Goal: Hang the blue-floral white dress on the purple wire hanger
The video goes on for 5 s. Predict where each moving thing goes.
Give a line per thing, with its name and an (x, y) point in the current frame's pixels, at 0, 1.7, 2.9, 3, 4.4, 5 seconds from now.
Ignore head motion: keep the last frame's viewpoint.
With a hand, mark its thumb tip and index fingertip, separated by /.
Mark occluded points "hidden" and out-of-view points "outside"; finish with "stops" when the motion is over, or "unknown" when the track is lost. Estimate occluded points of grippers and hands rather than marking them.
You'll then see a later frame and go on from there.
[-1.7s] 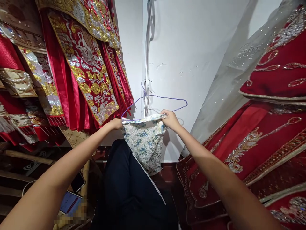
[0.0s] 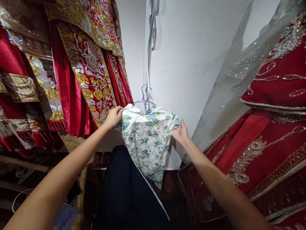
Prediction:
left hand: (123, 110)/(124, 112) (139, 143)/(138, 140) (149, 161)/(145, 152) (150, 162)/(147, 153) (153, 166)/(151, 170) (151, 115)/(151, 117)
right hand: (179, 115)/(171, 115) (159, 117)/(165, 105) (149, 150)/(152, 153) (149, 150)/(152, 153) (156, 111)/(159, 114) (152, 117)/(154, 120)

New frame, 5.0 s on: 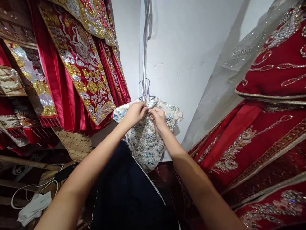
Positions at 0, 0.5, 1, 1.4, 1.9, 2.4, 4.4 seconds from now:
blue-floral white dress: (147, 134) (142, 131) (145, 153) (152, 142) (149, 142) (145, 145) (155, 152)
left hand: (148, 108)/(148, 110) (115, 117)/(116, 122) (144, 125)/(145, 127) (145, 152)/(146, 156) (143, 145)/(139, 146) (124, 141)/(121, 144) (143, 102)/(145, 108)
right hand: (149, 111)/(151, 113) (152, 125)/(155, 128) (145, 125)/(138, 133) (154, 110)/(153, 109) (147, 110)/(144, 109) (155, 117)/(154, 118) (151, 119)/(152, 124)

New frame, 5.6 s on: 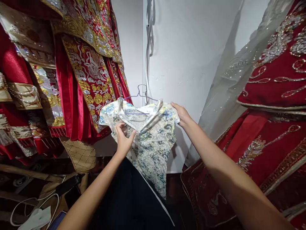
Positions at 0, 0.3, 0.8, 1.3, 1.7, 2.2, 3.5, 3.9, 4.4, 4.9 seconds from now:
purple wire hanger: (140, 104) (145, 103) (145, 116) stops
left hand: (134, 131)/(125, 125) (142, 126)/(136, 124) (139, 149)/(140, 145) (143, 154)/(142, 146) (149, 161)/(148, 153) (146, 159)/(146, 158) (149, 162)/(150, 162) (150, 162)/(152, 163) (146, 162)/(147, 165) (147, 165)/(148, 169)
right hand: (170, 102)/(170, 108) (176, 105)/(173, 110) (181, 151)/(180, 154) (147, 153)/(146, 159) (149, 161)/(150, 166) (148, 141)/(148, 137) (149, 160)/(150, 161) (153, 156)/(153, 156) (151, 135)/(151, 135) (151, 114)/(150, 114)

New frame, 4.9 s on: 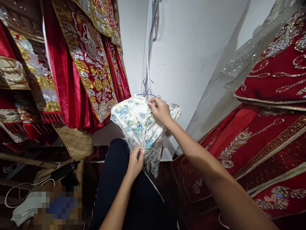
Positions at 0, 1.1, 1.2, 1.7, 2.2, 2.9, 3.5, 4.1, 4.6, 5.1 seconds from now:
blue-floral white dress: (145, 131) (150, 132) (149, 132) (138, 126) (148, 135) (146, 141) (154, 159) (148, 147) (148, 145) (146, 140)
left hand: (145, 152)/(144, 155) (151, 103)/(151, 105) (148, 102)/(148, 106) (108, 101)/(110, 104) (121, 134)/(122, 135) (142, 121)/(142, 126) (144, 149)/(142, 154) (139, 136)/(140, 138) (124, 142)/(123, 144) (114, 120)/(118, 114)
right hand: (151, 104)/(150, 104) (155, 106)/(153, 106) (152, 109)/(150, 108) (146, 126)/(144, 126) (153, 130)/(150, 131) (142, 153)/(140, 146) (153, 156)/(151, 152) (150, 122)/(147, 112) (160, 122)/(153, 119) (160, 121)/(155, 119)

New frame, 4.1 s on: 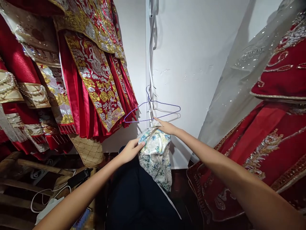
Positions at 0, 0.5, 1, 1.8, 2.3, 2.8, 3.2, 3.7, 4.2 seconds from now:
blue-floral white dress: (156, 155) (156, 152) (154, 147) (154, 143) (160, 141) (158, 139) (162, 140) (168, 149) (169, 151)
purple wire hanger: (152, 110) (152, 110) (152, 110) (152, 110) (156, 106) (153, 105) (155, 104) (162, 103) (165, 106)
left hand: (145, 143)/(147, 145) (131, 149)/(131, 151) (120, 127)/(124, 122) (140, 111)/(141, 105) (136, 111)/(139, 109) (129, 114)/(128, 112) (127, 123)/(126, 117) (141, 128)/(138, 116) (157, 122)/(164, 121)
right hand: (157, 127)/(153, 117) (168, 127)/(159, 124) (167, 126)/(162, 124) (164, 129)/(158, 126) (174, 112)/(178, 112) (179, 114)/(183, 112) (185, 103)/(181, 110) (175, 112)/(177, 107) (185, 120)/(183, 102)

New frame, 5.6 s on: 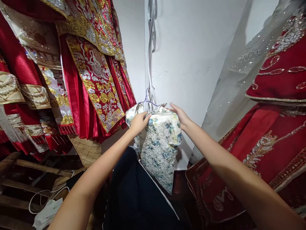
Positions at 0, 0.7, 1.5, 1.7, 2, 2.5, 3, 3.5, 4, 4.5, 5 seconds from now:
blue-floral white dress: (159, 144) (159, 151) (157, 142) (160, 138) (157, 134) (155, 135) (153, 137) (154, 137) stops
purple wire hanger: (148, 105) (150, 106) (151, 106) (161, 99) (156, 99) (149, 104) (153, 111) stops
left hand: (152, 115)/(147, 121) (146, 95)/(149, 107) (133, 104)/(131, 95) (136, 113)/(123, 102) (144, 110)/(141, 112) (149, 120)/(146, 126) (148, 141)/(149, 146) (150, 144)/(152, 148) (156, 152)/(154, 145) (159, 154)/(160, 157) (158, 152)/(161, 156)
right hand: (169, 102)/(163, 113) (152, 123)/(147, 127) (180, 112)/(177, 116) (184, 108)/(182, 110) (177, 106)/(177, 109) (169, 108)/(168, 110) (156, 149)/(152, 154) (161, 145)/(158, 151) (159, 151)/(158, 158) (159, 149)/(156, 156) (161, 145)/(160, 151)

